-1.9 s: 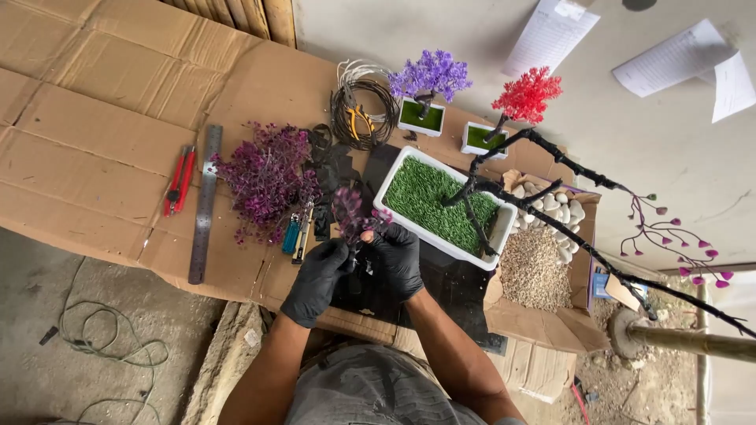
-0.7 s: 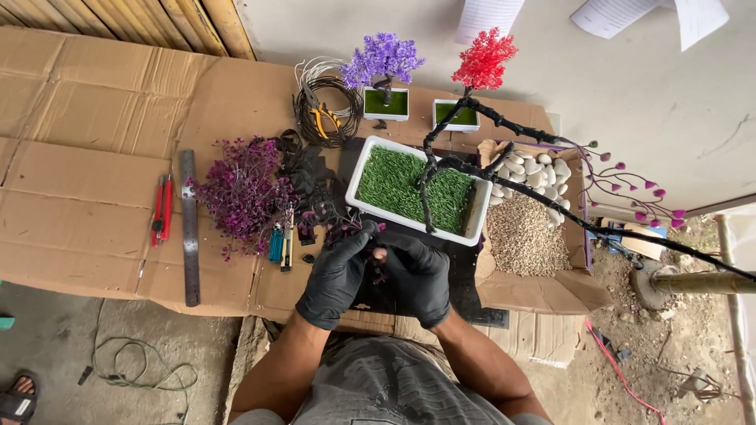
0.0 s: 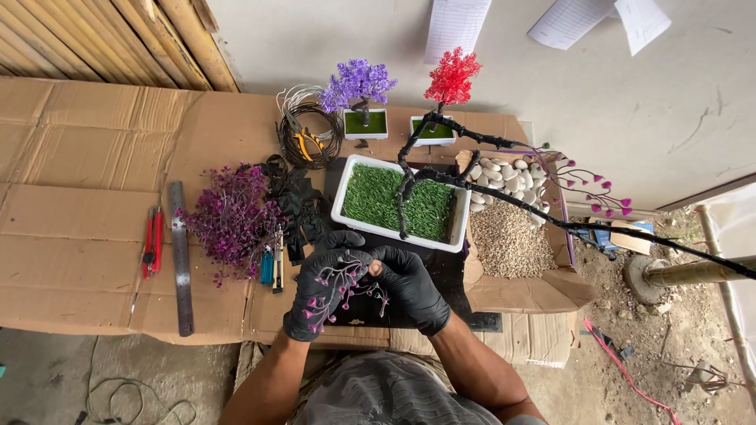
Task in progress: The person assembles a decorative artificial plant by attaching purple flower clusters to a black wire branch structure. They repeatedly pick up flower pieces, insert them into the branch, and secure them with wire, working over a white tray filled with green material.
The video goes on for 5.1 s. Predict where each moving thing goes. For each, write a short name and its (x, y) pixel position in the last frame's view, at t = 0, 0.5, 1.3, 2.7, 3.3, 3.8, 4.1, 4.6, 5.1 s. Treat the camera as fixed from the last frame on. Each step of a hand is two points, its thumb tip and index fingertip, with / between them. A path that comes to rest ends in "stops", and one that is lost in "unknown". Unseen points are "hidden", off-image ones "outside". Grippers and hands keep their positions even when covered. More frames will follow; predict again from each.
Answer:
purple flower sprig: (333, 289) (316, 140) (531, 21) (544, 52) (552, 105) (550, 142) (550, 156) (549, 163) (553, 148)
small dark purple sprig: (376, 295) (380, 278) (387, 259) stops
left hand: (344, 238)/(336, 218) (343, 159)/(336, 179) (481, 70)/(480, 63) (493, 83)/(500, 83) (514, 83)/(511, 95) (509, 115)/(512, 121) (504, 121)/(516, 124) (497, 130)/(512, 127) (487, 128)/(494, 125)
right hand: (359, 264)/(360, 268) (390, 290)/(389, 277) (490, 202)/(493, 172) (464, 206)/(462, 193) (533, 173)/(538, 140) (521, 102)/(515, 104) (529, 114)/(526, 115) (518, 132)/(521, 128) (507, 133)/(511, 133)

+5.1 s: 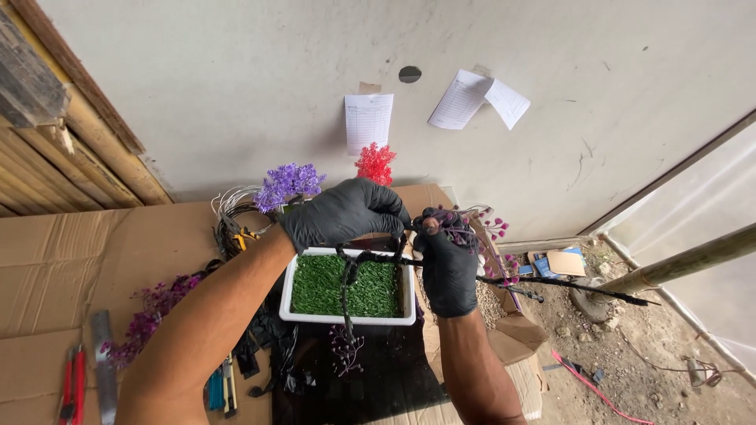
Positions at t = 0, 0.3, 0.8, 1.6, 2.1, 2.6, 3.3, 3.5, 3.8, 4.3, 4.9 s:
left hand: (404, 225)/(410, 220) (406, 223)/(409, 220) (404, 223)/(413, 213) (404, 225)/(409, 216) (403, 224)/(407, 213) (404, 216)/(405, 212) (412, 237)/(424, 207) (414, 236)/(427, 209) (414, 241)/(433, 211) (428, 235)/(435, 213) (427, 239)/(438, 217)
right hand: (424, 222)/(428, 221) (427, 219)/(430, 219) (428, 218)/(424, 219) (429, 225)/(427, 220) (424, 227)/(424, 221) (419, 226)/(417, 219) (437, 253)/(416, 242) (439, 265)/(415, 244) (434, 305)/(427, 266) (421, 263)/(439, 225) (419, 278)/(438, 242)

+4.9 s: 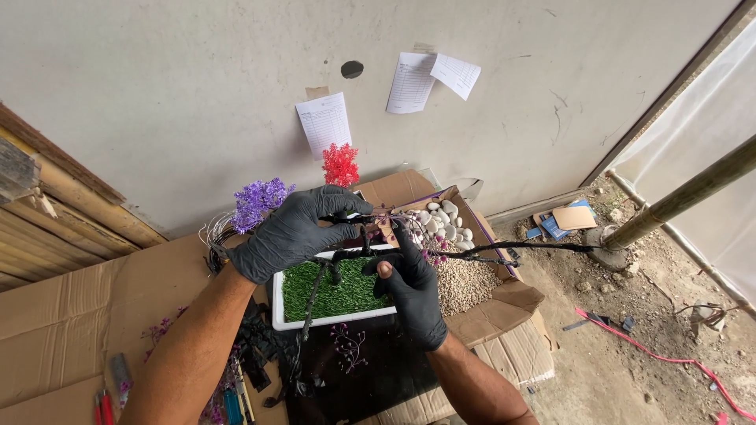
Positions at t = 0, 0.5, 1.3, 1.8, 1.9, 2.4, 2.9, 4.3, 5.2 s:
left hand: (368, 225)/(374, 202) (370, 234)/(375, 205) (291, 240)/(295, 212) (194, 387)/(189, 370) (203, 405)/(206, 394) (338, 398)/(330, 383) (350, 370)/(346, 375) (314, 363)/(311, 374) (190, 350)/(192, 356)
right hand: (380, 264)/(394, 225) (396, 265)/(413, 226) (383, 338)/(384, 336) (374, 360)/(359, 348) (364, 355)/(351, 348) (354, 357)/(351, 346) (374, 370)/(374, 358) (346, 390)/(344, 384) (358, 388)/(352, 383)

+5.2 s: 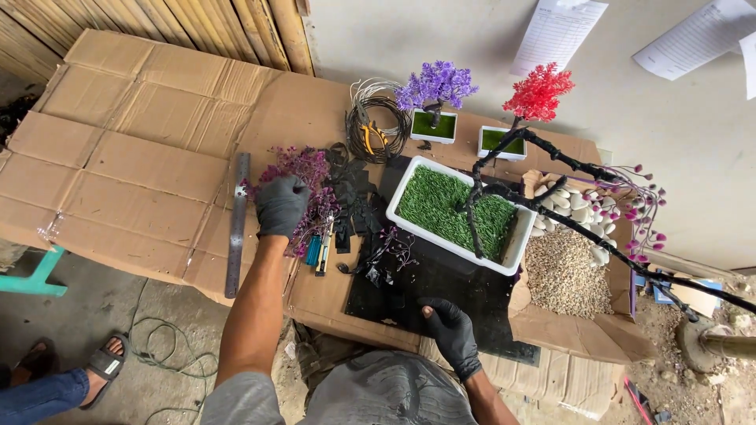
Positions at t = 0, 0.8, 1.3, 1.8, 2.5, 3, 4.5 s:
purple flower sprig: hidden hidden (322, 215) (404, 263) (529, 328) hidden hidden
left hand: (307, 187)/(306, 193) (287, 188)/(292, 185) (324, 219)/(327, 221) (406, 250)/(401, 233) (507, 348)/(509, 336) (616, 340)/(618, 322) (573, 166)/(575, 153)
right hand: (424, 309)/(421, 302) (424, 311)/(420, 304) (408, 300)/(405, 287) (414, 291)/(417, 280) (578, 401)/(613, 383) (613, 325)/(630, 331) (586, 167)/(585, 170)

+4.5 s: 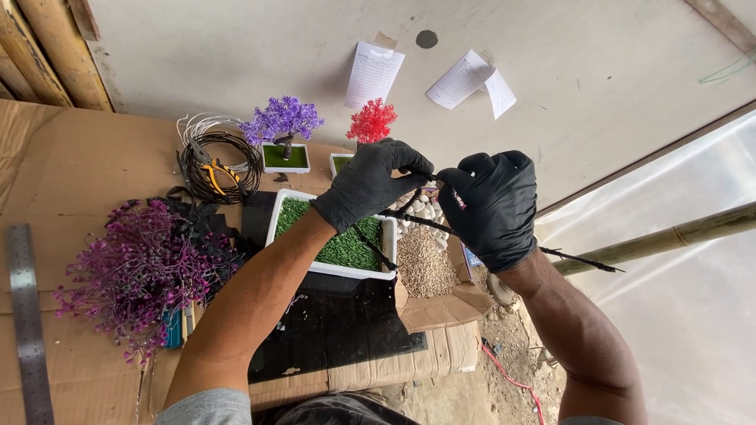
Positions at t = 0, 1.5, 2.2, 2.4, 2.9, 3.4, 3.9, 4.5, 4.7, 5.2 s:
purple flower sprig: hidden hidden (464, 190) (470, 193) (408, 232) (453, 230) (441, 231) stops
bunch of purple flower sprigs: (139, 269) (139, 269) (139, 269) (139, 269) (139, 269) (139, 269) (139, 269) (139, 269) (139, 269) (136, 254)
left hand: (431, 179)/(431, 170) (428, 177)/(429, 168) (443, 185)/(455, 173) (443, 186)/(451, 178) (442, 189)/(455, 186) (438, 190)/(456, 170) (235, 219)/(237, 209) (197, 355)/(155, 352) (103, 318)/(66, 299) (163, 284)/(136, 265)
right hand: (445, 180)/(445, 182) (434, 177)/(442, 187) (554, 243)/(558, 225) (547, 289)/(539, 282) (410, 342)/(403, 335) (379, 351)/(368, 347) (358, 357)/(363, 376) (279, 355)/(257, 336) (215, 270)/(206, 256) (171, 222)/(176, 221)

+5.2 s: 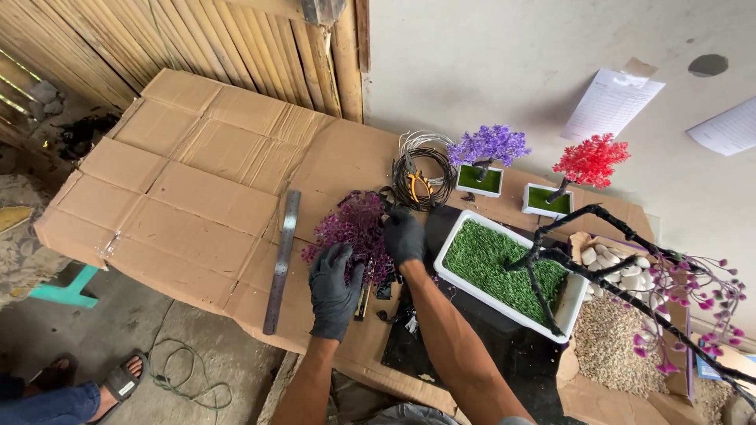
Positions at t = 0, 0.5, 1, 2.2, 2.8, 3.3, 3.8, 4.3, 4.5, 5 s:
purple flower sprig: hidden hidden (432, 245) (422, 275) (430, 329) (470, 348) (468, 341) (489, 310) (481, 305) (491, 282)
bunch of purple flower sprigs: (352, 234) (368, 244) (369, 257) (358, 243) (362, 239) (349, 247) (373, 244) (380, 262) stops
left hand: (362, 263)/(351, 243) (383, 268)/(368, 250) (425, 261)/(411, 259) (341, 252)/(348, 256) (390, 254)/(356, 226) (424, 238)/(420, 241) (404, 244)/(397, 242) (448, 335)/(454, 323) (490, 351)/(491, 338) (488, 315)/(489, 303)
right hand: (379, 216)/(382, 216) (412, 272)/(410, 285) (429, 286)/(430, 289) (450, 306)/(450, 311) (452, 353)/(449, 358) (493, 376)/(491, 388) (491, 371)/(490, 380) (505, 351)/(503, 353) (505, 351)/(497, 343) (511, 348)/(509, 346)

